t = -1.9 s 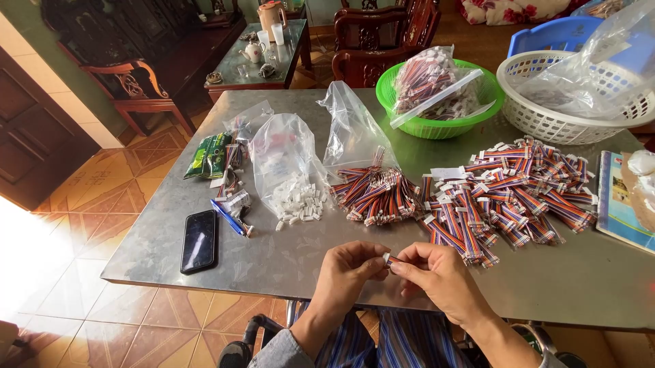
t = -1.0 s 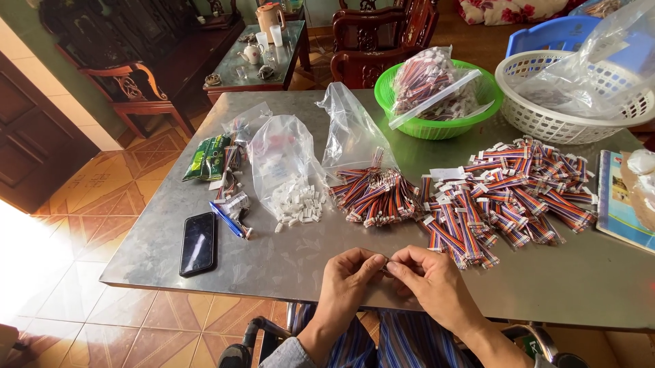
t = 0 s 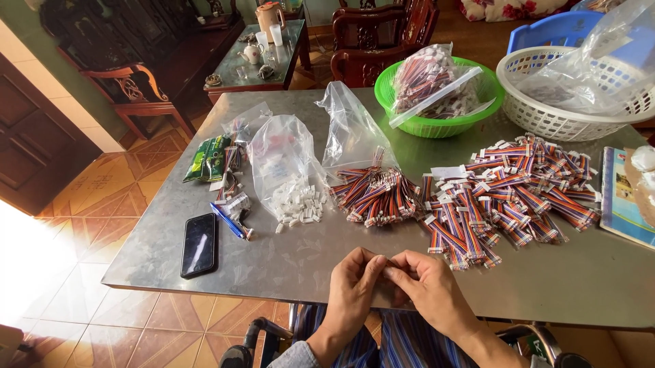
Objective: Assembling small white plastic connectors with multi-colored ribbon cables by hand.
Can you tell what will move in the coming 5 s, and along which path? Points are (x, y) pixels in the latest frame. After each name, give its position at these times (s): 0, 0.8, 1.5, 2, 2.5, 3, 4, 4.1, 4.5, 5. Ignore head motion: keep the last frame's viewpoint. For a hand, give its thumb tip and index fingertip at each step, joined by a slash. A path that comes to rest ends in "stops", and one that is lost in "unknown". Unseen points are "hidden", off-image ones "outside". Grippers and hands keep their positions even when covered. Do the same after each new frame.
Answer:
multi-colored ribbon cable: (395, 266) (427, 242) (442, 220) hidden hidden hidden hidden hidden hidden hidden
small white plastic connector: hidden (414, 232) (431, 209) hidden hidden hidden hidden hidden hidden hidden
multi-colored ribbon cable: hidden (362, 197) (380, 228) (395, 238) (396, 275) (398, 295) (406, 250) (398, 254) (397, 258) (398, 261)
small white plastic connector: hidden hidden hidden hidden hidden hidden (278, 227) (276, 228) (317, 238) (385, 253)
left hand: (383, 257)/(382, 271) (368, 206)/(363, 203) (379, 232)/(375, 227) (395, 264)/(380, 231) (397, 300)/(395, 259) (395, 267)/(391, 273) (292, 233)/(274, 225) (286, 230)/(275, 228) (318, 241)/(325, 237) (380, 250)/(386, 248)
right hand: (385, 270)/(383, 279) (418, 243)/(418, 254) (442, 219)/(438, 215) (389, 263)/(383, 261) (389, 265)/(388, 269) (389, 275)/(401, 288) (406, 254)/(403, 258) (400, 260)/(398, 266) (398, 261)/(400, 274) (398, 263)/(393, 270)

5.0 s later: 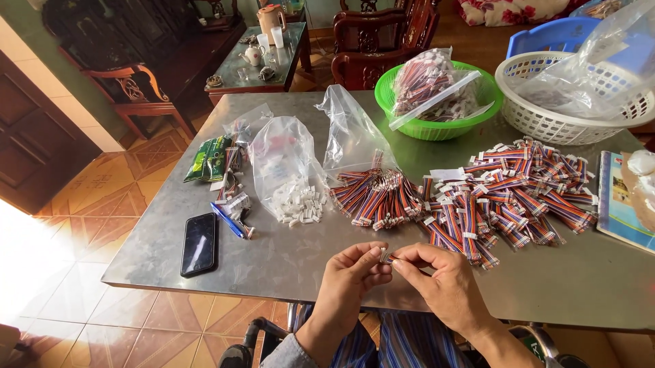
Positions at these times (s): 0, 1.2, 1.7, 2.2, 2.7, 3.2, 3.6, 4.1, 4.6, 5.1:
multi-colored ribbon cable: (397, 261) (403, 266) (402, 266) (400, 265) (403, 266) (404, 267) (397, 268) (396, 266) (398, 266) (411, 257)
small white plastic connector: (384, 252) (386, 263) (388, 263) (389, 263) (389, 263) (391, 263) (382, 262) (388, 257) (393, 253) (398, 249)
left hand: (379, 250)/(385, 248) (385, 263)/(390, 257) (385, 262)/(391, 258) (385, 262)/(393, 258) (387, 262)/(393, 258) (388, 262)/(394, 257) (382, 254)/(387, 266) (388, 261)/(392, 271) (386, 257)/(387, 272) (381, 229)/(377, 233)
right hand: (397, 263)/(392, 269) (399, 268)/(399, 278) (397, 267)/(400, 279) (395, 267)/(395, 276) (396, 271)/(400, 281) (394, 271)/(398, 283) (383, 275)/(386, 274) (392, 268)/(392, 280) (388, 268)/(387, 280) (402, 256)/(406, 271)

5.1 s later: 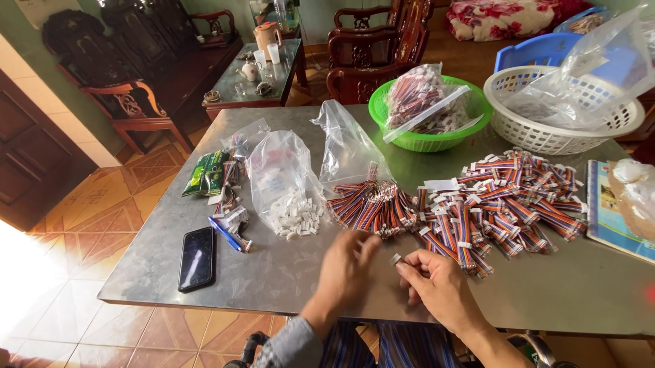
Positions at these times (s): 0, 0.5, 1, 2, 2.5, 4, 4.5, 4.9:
multi-colored ribbon cable: (408, 266) (420, 259) (405, 270) (410, 267) hidden hidden hidden hidden
small white plastic connector: (395, 259) (407, 251) (391, 262) (397, 260) hidden hidden hidden hidden
multi-colored ribbon cable: hidden (355, 212) (369, 239) (381, 247) (385, 251) (388, 272) (401, 261) (398, 263)
left hand: (378, 238)/(374, 242) (357, 219)/(359, 229) (367, 257)/(380, 257) (384, 262)/(391, 268) (389, 272)/(368, 265) (387, 262)/(380, 273) (310, 238)/(299, 228) (294, 238)/(291, 238)
right hand: (399, 265)/(403, 280) (413, 260)/(412, 267) (396, 270)/(396, 279) (402, 270)/(401, 280) (381, 271)/(378, 277) (380, 274)/(387, 294) (403, 266)/(397, 269) (399, 266)/(399, 278)

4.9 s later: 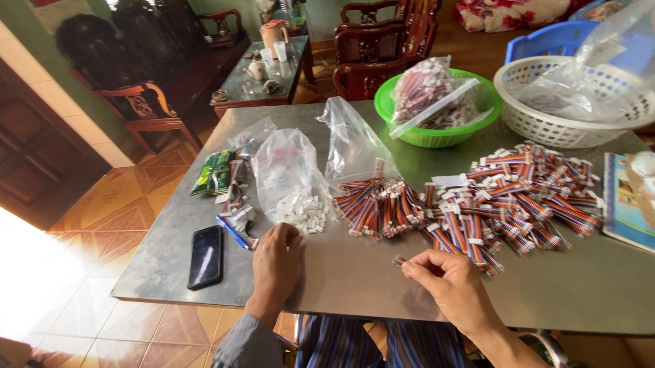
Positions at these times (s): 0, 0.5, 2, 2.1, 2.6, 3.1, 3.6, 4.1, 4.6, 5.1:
multi-colored ribbon cable: (404, 264) (401, 268) (402, 277) (402, 277) (401, 277) (414, 279) (407, 278) (398, 273) stops
small white plastic connector: hidden (384, 261) (390, 274) (391, 274) (390, 273) (393, 272) (390, 273) (385, 269) hidden hidden
left hand: (298, 238)/(296, 239) (379, 260)/(384, 256) (386, 270)/(391, 268) (385, 274)/(393, 264) (388, 273)/(393, 266) (387, 274)/(394, 267) (386, 275)/(393, 267) (383, 264)/(390, 275) (391, 273)/(395, 281) (385, 265)/(385, 282)
right hand: (405, 266)/(405, 278) (399, 272)/(397, 279) (399, 277)/(405, 294) (399, 277)/(403, 293) (399, 277)/(399, 288) (398, 281)/(405, 296) (396, 282)/(399, 294) (392, 278)/(395, 289) (395, 278)/(395, 290) (392, 281)/(395, 294)

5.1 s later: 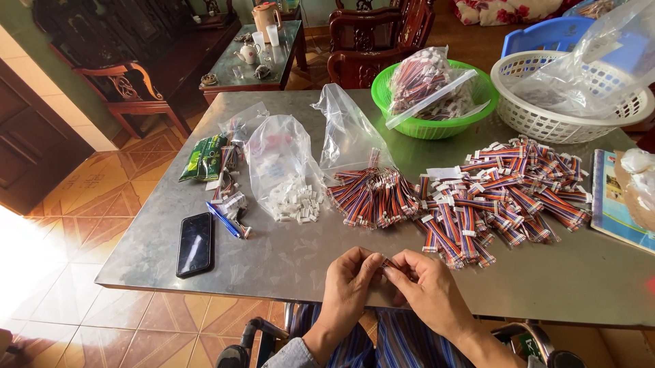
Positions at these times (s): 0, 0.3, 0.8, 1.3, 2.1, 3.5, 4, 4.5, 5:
multi-colored ribbon cable: (393, 265) (392, 263) (397, 257) (443, 228) hidden hidden hidden hidden hidden
multi-colored ribbon cable: hidden hidden hidden (366, 206) (400, 234) (391, 292) (405, 295) (406, 294) (387, 259)
left hand: (380, 254)/(380, 270) (379, 255)/(380, 271) (388, 253)/(387, 265) (365, 223)/(360, 227) (390, 257)/(391, 258) (395, 262)/(389, 264) (396, 262)/(388, 266) (395, 259)/(391, 261) (385, 252)/(382, 261)
right hand: (387, 270)/(389, 283) (384, 269)/(386, 280) (390, 262)/(391, 279) (435, 226)/(441, 210) (394, 246)/(397, 247) (383, 270)/(379, 274) (386, 271)/(403, 284) (388, 269)/(397, 285) (388, 260)/(382, 269)

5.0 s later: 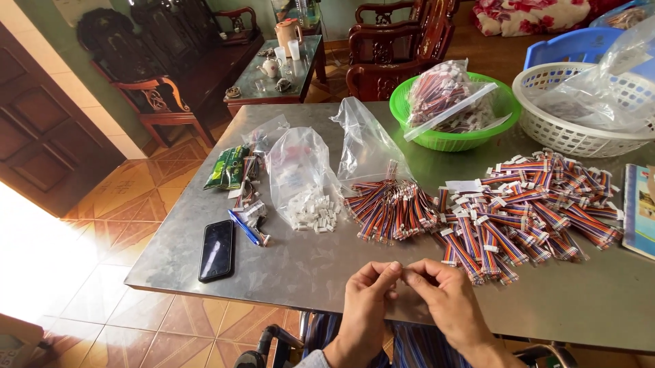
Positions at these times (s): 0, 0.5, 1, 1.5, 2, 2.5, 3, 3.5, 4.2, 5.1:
multi-colored ribbon cable: (402, 272) (411, 263) (408, 270) (410, 268) (419, 262) (416, 267) (414, 271) (416, 272) (422, 276) (420, 275)
small white plastic connector: hidden hidden hidden hidden hidden (389, 262) (402, 262) (403, 268) (405, 271) (407, 272)
left hand: (400, 265)/(397, 274) (374, 255)/(368, 253) (404, 267)/(403, 270) (380, 261)/(377, 248) (327, 237)/(323, 233) (393, 266)/(389, 260) (398, 261)/(403, 256) (400, 265)/(405, 262) (401, 273)/(406, 266) (402, 272)/(409, 267)
right hand: (403, 273)/(397, 282) (414, 266)/(414, 278) (408, 272)/(407, 284) (412, 275)/(411, 284) (420, 266)/(421, 278) (417, 270)/(420, 283) (415, 275)/(412, 278) (415, 275)/(418, 288) (418, 275)/(416, 283) (414, 279)/(420, 290)

